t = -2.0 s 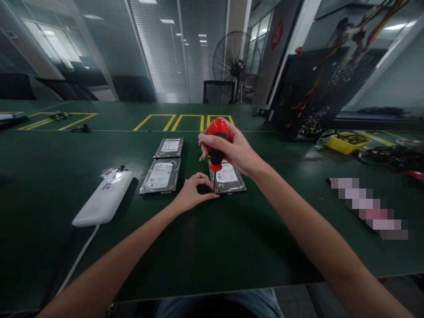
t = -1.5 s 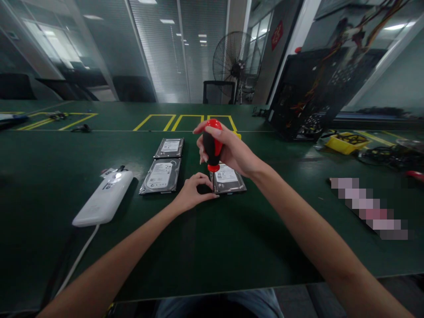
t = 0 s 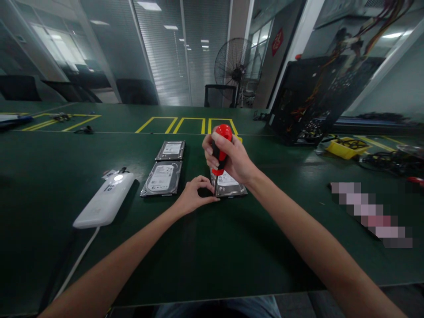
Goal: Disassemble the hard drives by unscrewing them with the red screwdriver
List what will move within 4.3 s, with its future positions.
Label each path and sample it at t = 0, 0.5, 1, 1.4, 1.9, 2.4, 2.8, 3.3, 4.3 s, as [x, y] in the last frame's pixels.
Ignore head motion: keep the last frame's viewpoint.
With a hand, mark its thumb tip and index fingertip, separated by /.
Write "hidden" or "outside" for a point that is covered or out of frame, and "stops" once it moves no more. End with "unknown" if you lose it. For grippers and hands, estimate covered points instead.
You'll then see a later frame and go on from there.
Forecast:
right hand: [217, 132]/[210, 141] [213, 148]/[206, 145] [223, 135]/[203, 147] [222, 126]/[200, 150] [221, 130]/[206, 150] [219, 136]/[212, 148] [222, 136]/[203, 149] [203, 155]/[208, 140] [207, 145]/[206, 145]

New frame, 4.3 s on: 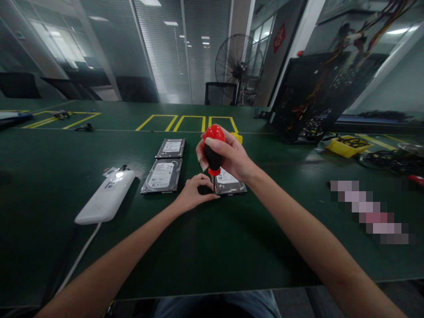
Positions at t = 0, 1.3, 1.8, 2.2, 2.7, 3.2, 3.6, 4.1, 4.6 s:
red and black screwdriver: [214, 155] [219, 149] [217, 149] [219, 149] [218, 149] [226, 149] [219, 151] [224, 150] [226, 148]
right hand: [206, 141]/[206, 142] [211, 130]/[206, 129] [209, 135]/[209, 131] [208, 133]/[213, 129] [222, 123]/[206, 129] [238, 115]/[213, 134] [231, 118]/[205, 135] [240, 116]/[214, 136] [242, 115]/[217, 133]

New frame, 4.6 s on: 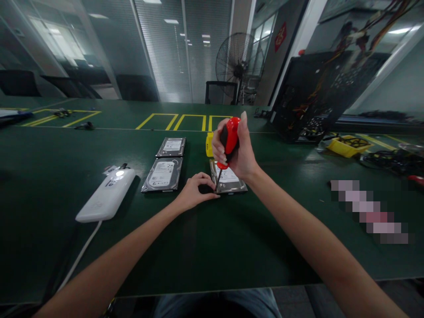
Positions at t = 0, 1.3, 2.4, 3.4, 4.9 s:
left hand: [216, 197]/[213, 192] [216, 194]/[213, 192] [216, 193]/[214, 191] [209, 182]/[212, 184] [210, 183]/[212, 187]
right hand: [245, 113]/[219, 132] [258, 108]/[227, 127] [264, 107]/[227, 127] [247, 111]/[222, 129] [239, 118]/[215, 134]

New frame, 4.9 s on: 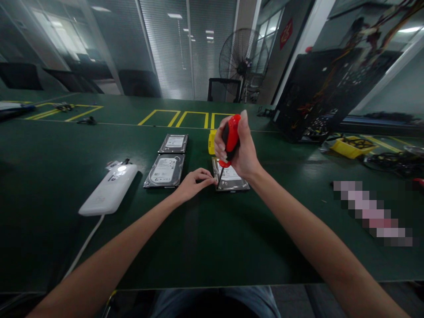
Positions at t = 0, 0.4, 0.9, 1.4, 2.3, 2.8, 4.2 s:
right hand: [247, 113]/[221, 130] [239, 115]/[219, 132] [229, 120]/[211, 128] [218, 129]/[210, 131] [224, 121]/[213, 124] [230, 118]/[218, 120] [232, 117]/[212, 123]

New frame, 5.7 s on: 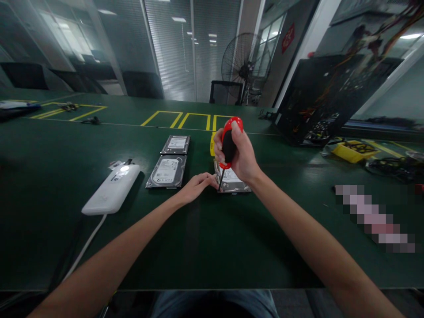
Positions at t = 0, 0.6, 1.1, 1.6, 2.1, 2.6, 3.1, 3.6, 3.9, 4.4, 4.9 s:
right hand: [235, 122]/[215, 127] [238, 121]/[219, 125] [237, 121]/[219, 131] [236, 122]/[220, 129] [233, 125]/[220, 130] [225, 129]/[215, 133] [224, 126]/[221, 129] [212, 136]/[224, 127] [227, 117]/[220, 127] [217, 127]/[226, 133] [216, 131]/[224, 123]

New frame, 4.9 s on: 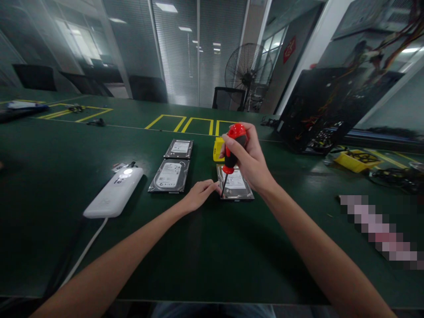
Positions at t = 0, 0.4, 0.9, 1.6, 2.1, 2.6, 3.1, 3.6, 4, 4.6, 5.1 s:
left hand: [217, 183]/[219, 196] [218, 185]/[219, 196] [222, 205]/[220, 198] stops
right hand: [224, 139]/[231, 131] [227, 136]/[230, 130] [224, 143]/[231, 136] [244, 128]/[232, 135] [234, 136]/[234, 136] [236, 134]/[227, 140] [233, 138]/[232, 138] [242, 134]/[227, 135] [229, 142]/[231, 139] [228, 142]/[229, 139] [225, 145]/[227, 138]

